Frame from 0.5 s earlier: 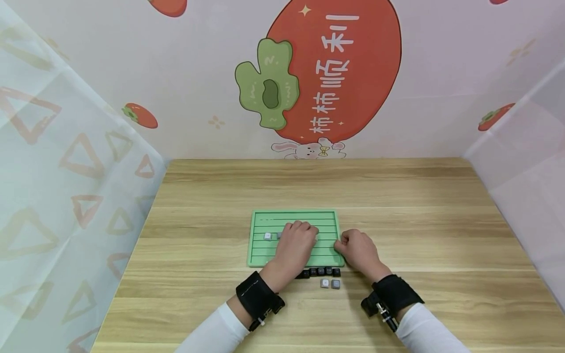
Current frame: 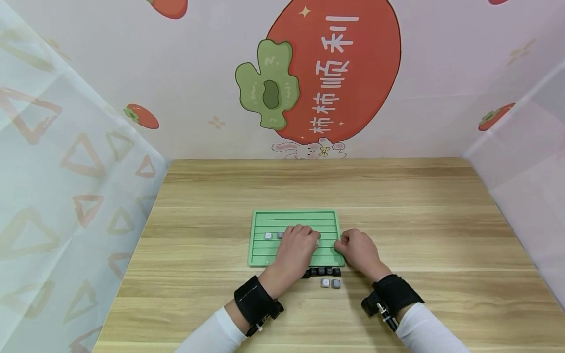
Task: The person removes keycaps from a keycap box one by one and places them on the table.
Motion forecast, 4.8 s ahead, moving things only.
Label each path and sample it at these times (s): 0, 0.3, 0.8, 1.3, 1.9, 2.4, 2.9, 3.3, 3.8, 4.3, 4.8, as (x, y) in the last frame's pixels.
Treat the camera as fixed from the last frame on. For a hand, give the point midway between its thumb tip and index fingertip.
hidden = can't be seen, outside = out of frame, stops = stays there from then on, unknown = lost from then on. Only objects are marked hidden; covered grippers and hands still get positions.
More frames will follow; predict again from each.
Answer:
left hand: (315, 243) (314, 244) (313, 248) (315, 256) (313, 263) (316, 273) (315, 279) stops

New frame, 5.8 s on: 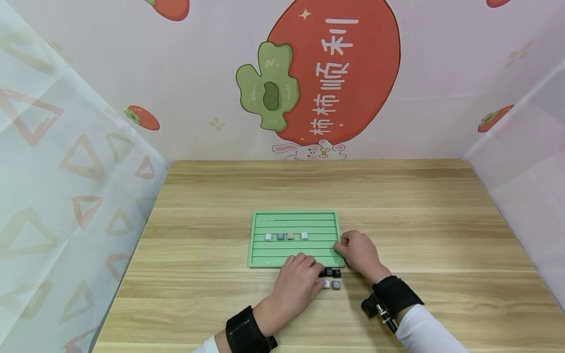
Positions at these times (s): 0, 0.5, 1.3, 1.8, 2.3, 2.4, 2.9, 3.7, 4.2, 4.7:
left hand: (320, 279) (315, 267) (305, 247) (303, 241) stops

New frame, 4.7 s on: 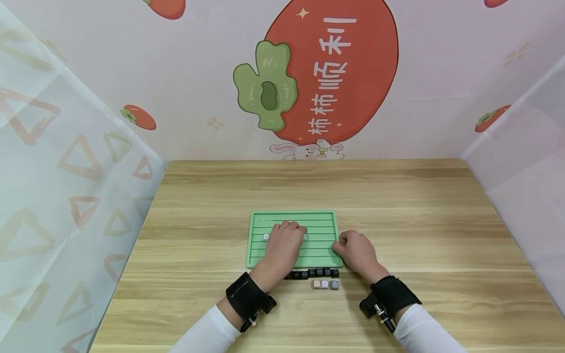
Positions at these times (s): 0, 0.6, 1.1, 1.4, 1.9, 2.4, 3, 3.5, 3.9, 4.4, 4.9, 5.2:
white keycap: (305, 237) (304, 241) (302, 245) (302, 248) (304, 253) (303, 256) (304, 265) (304, 273) (307, 280) (309, 283) stops
left hand: (300, 237) (300, 242) (299, 246) (298, 250) (300, 254) (300, 256) (301, 267) (301, 275) (304, 282) (304, 285) stops

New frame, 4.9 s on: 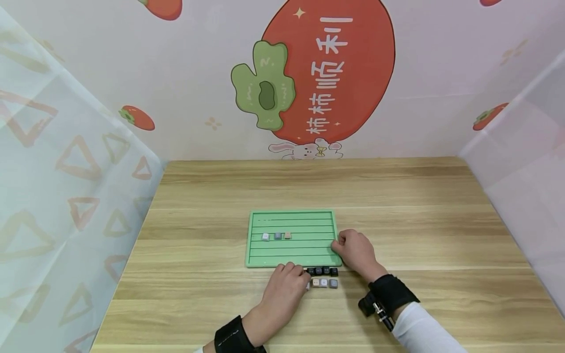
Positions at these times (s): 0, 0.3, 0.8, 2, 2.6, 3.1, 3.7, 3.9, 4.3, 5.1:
left hand: (303, 286) (303, 285) (303, 284) (299, 269) (296, 259) (292, 251) (286, 244) (286, 243) (287, 237) (286, 238)

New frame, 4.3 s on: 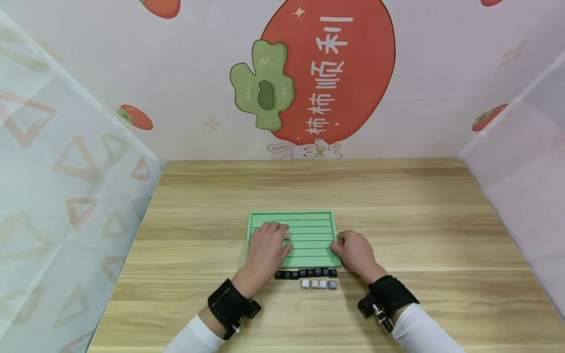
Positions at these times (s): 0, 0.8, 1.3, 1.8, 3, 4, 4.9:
orange-topped keycap: (287, 236) (288, 237) (288, 236) (286, 236) (284, 241) (286, 254) (288, 267)
left hand: (286, 238) (285, 239) (285, 238) (284, 238) (282, 243) (283, 255) (286, 270)

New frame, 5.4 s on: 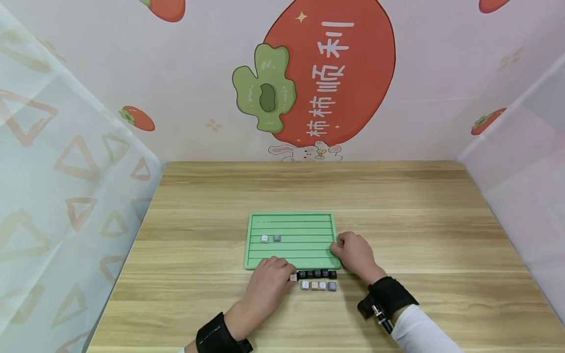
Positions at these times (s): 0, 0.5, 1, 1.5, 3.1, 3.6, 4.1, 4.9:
left hand: (290, 280) (292, 286) (293, 288) (292, 288) (291, 264) (287, 256) (284, 247) (278, 237)

